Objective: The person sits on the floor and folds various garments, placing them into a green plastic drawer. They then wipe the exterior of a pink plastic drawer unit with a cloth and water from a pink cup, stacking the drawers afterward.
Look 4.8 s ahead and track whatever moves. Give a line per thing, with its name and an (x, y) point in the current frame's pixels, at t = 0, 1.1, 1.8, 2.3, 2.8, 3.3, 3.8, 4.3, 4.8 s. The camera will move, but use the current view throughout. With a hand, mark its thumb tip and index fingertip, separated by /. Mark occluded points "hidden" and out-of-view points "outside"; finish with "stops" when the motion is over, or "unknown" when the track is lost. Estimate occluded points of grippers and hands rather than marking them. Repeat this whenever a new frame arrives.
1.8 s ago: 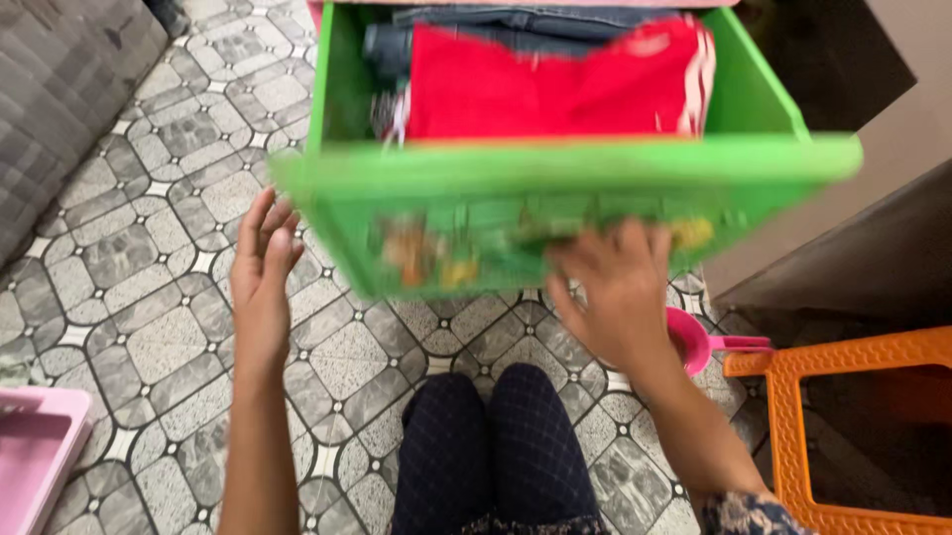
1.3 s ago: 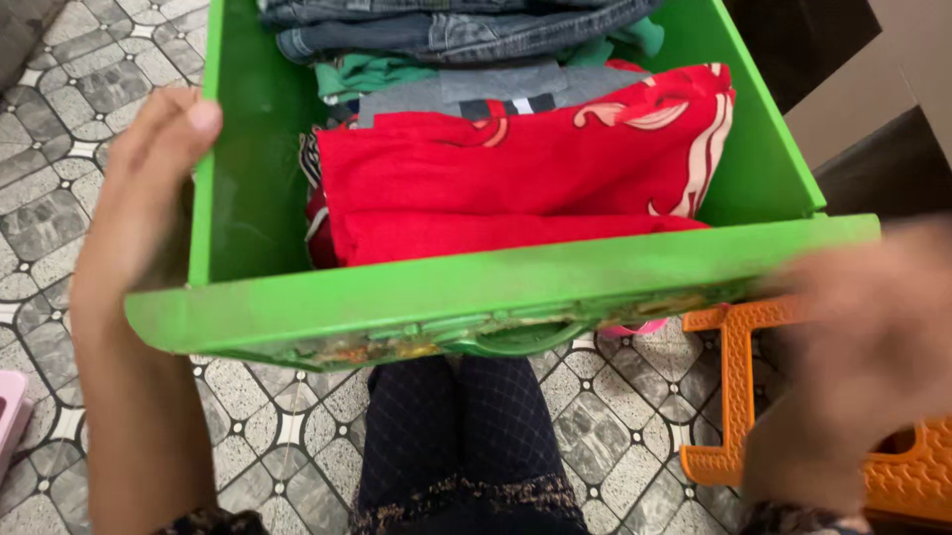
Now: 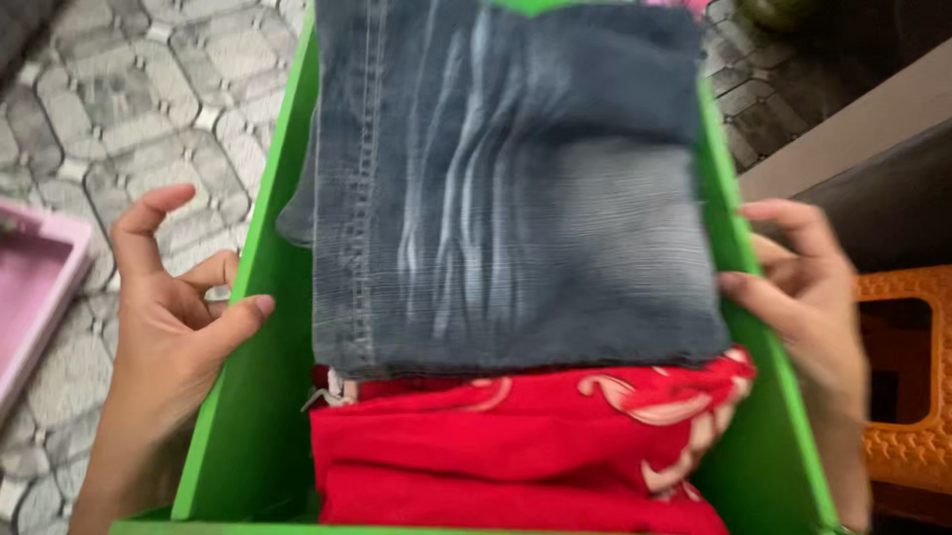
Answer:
green plastic drawer with folded clothes: (506, 282) (251, 190) (247, 205) (260, 213) stops
pink plastic cup with long handle: (661, 300) (661, 300) (661, 300) (661, 300) (661, 300) (646, 296) (607, 305) stops
small purple cloth: hidden hidden hidden hidden hidden hidden (600, 288) (635, 281) (630, 280)
left hand: (266, 300)/(185, 189) (126, 233)/(83, 209) (170, 196)/(121, 169) (319, 219)/(275, 181) (482, 238)/(482, 205) (543, 302)/(550, 280) (576, 324)/(587, 300) (584, 336)/(596, 311) (595, 333)/(606, 307)
right hand: (719, 273)/(744, 203) (332, 157)/(322, 143) (308, 217)/(305, 209) (355, 291)/(353, 267) (623, 248)/(625, 242) (611, 282)/(619, 286) (596, 295)/(598, 280) (631, 265)/(626, 270) (631, 265)/(625, 285)

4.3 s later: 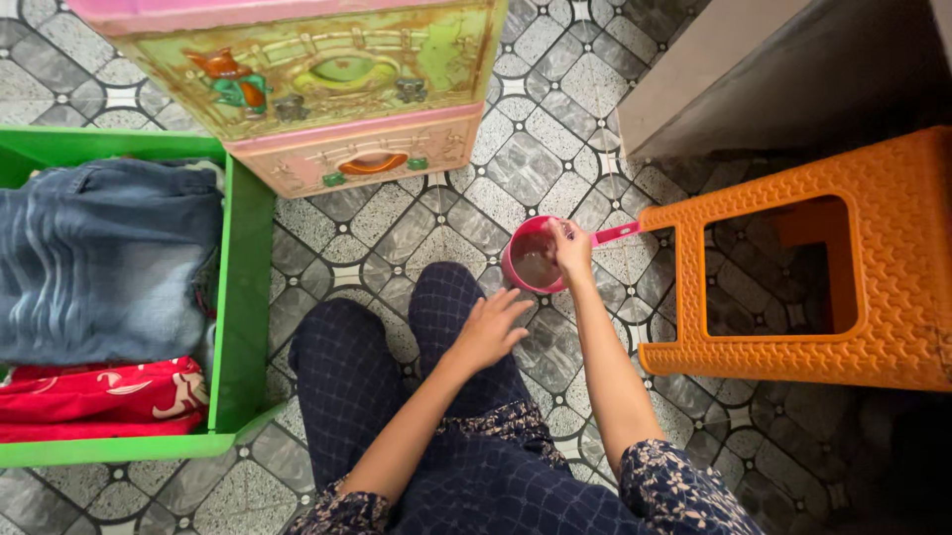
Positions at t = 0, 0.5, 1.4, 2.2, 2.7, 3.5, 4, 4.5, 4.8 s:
small purple cloth: (559, 238) (555, 237) (536, 203) outside outside outside outside (278, 27) (264, 47)
left hand: (523, 332)/(527, 301) (533, 325)/(537, 293) (300, 250)/(273, 221) (198, 303)/(149, 285) (177, 336)/(164, 340) (139, 308)/(125, 314) (127, 294)/(109, 292) (174, 326)/(161, 321) (179, 333)/(165, 328)
right hand: (550, 222)/(547, 228) (550, 221)/(551, 242) (522, 190)/(528, 201) outside unknown

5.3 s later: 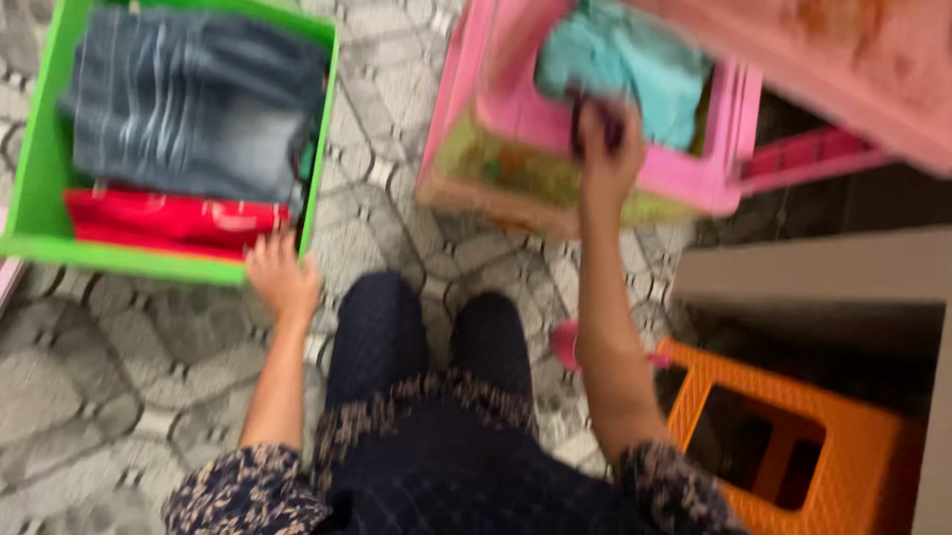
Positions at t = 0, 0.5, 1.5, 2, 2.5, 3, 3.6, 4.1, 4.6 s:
small purple cloth: (593, 122) (581, 86) (493, 127) (499, 97) (509, 152) (503, 140) (571, 64) (536, 79) (539, 34)
left hand: (314, 258)/(296, 234) (501, 101)/(480, 31) (512, 21)/outside (511, 20)/(505, 7) (511, 19)/outside (517, 19)/(516, 2) (517, 20)/outside (520, 16)/outside (517, 13)/outside
right hand: (578, 114)/(589, 104) (563, 96)/(565, 68) (519, 135)/(498, 111) (502, 116)/(499, 83) (510, 142)/(502, 125) (511, 152)/(504, 126) (549, 65)/(549, 47) (538, 78)/(541, 46) (533, 22)/outside

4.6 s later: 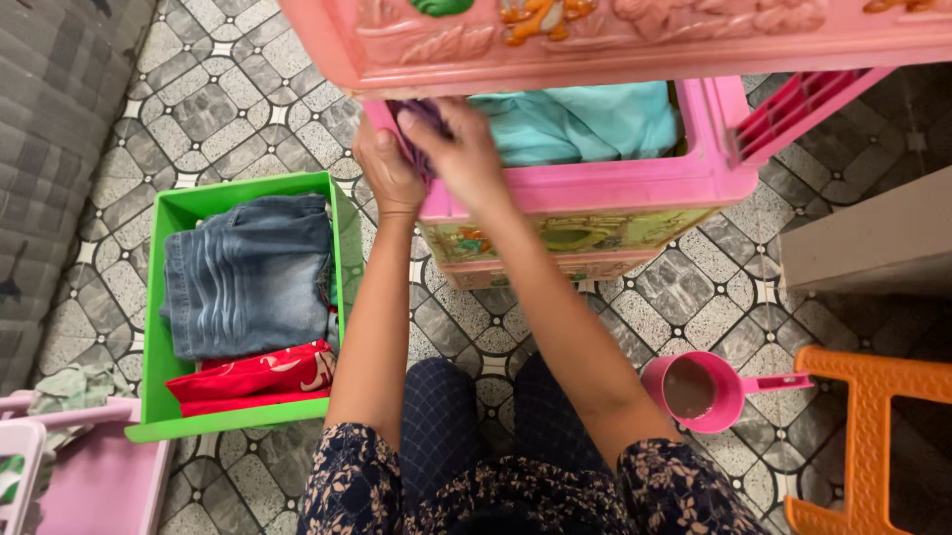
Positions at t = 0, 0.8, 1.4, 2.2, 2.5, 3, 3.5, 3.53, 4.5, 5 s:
small purple cloth: (419, 126) (448, 127) (470, 128) (438, 130) (440, 157) (448, 192) (451, 182) (454, 182) (440, 170) (455, 214)
right hand: (407, 123)/(402, 102) (418, 101)/(412, 87) (453, 117)/(452, 102) (444, 130)/(428, 107) (457, 187)/(437, 154) (460, 191)/(439, 173) (457, 214)/(445, 185) (462, 215)/(451, 185) (450, 169)/(438, 144) (443, 213)/(426, 204)

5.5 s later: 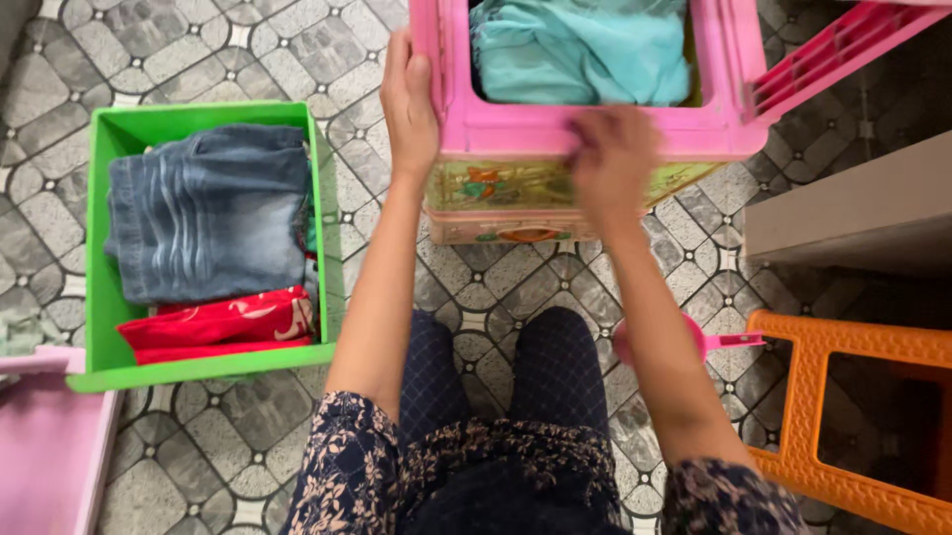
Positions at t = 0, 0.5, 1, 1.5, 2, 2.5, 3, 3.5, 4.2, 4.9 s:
small purple cloth: (583, 146) (470, 127) (475, 153) (545, 134) (655, 148) (730, 96) (734, 62) (724, 163) (751, 81) (778, 104)
left hand: (418, 54)/(430, 36) (454, 62)/(420, 36) (451, 59)/(417, 36) (454, 53)/(424, 36) (547, 119)/(517, 81) (569, 112)/(561, 97) stops
right hand: (574, 143)/(566, 119) (478, 160)/(469, 125) (479, 177)/(464, 159) (543, 143)/(544, 123) (665, 151)/(666, 130) (706, 132)/(720, 105) (704, 97)/(731, 60) (731, 160)/(734, 147) (734, 119)/(751, 98) (719, 110)/(729, 101)

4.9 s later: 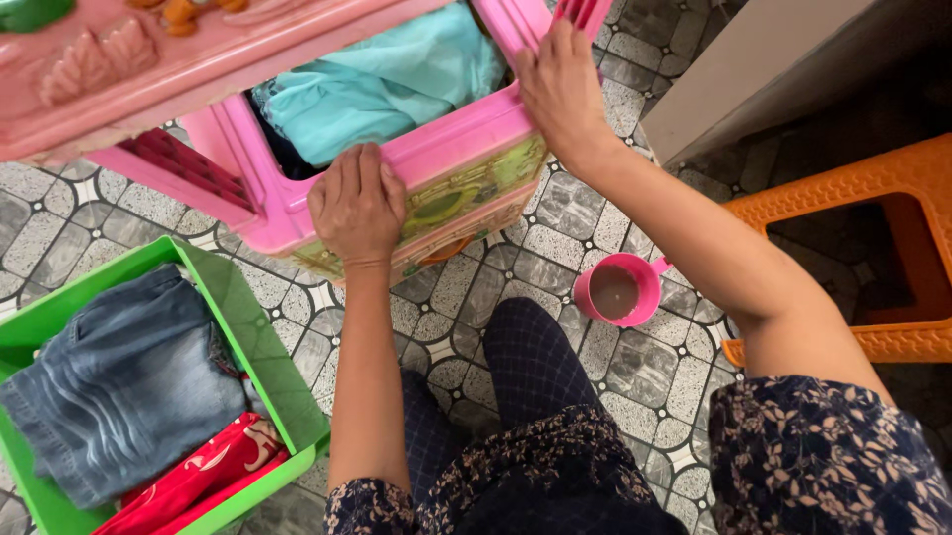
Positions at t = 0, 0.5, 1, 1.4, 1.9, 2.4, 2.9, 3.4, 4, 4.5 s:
small purple cloth: (573, 59) (598, 69) (568, 116) (566, 108) (564, 99) (561, 88) hidden hidden (564, 51) (612, 140)
right hand: (540, 76)/(544, 65) (599, 84)/(596, 72) (575, 116)/(565, 93) (532, 67)/(539, 46) (522, 56)/(530, 36) (567, 117)/(555, 94) (549, 92)/(556, 58) (522, 68)/(532, 48) (562, 99)/(556, 74) (611, 124)/(614, 100)

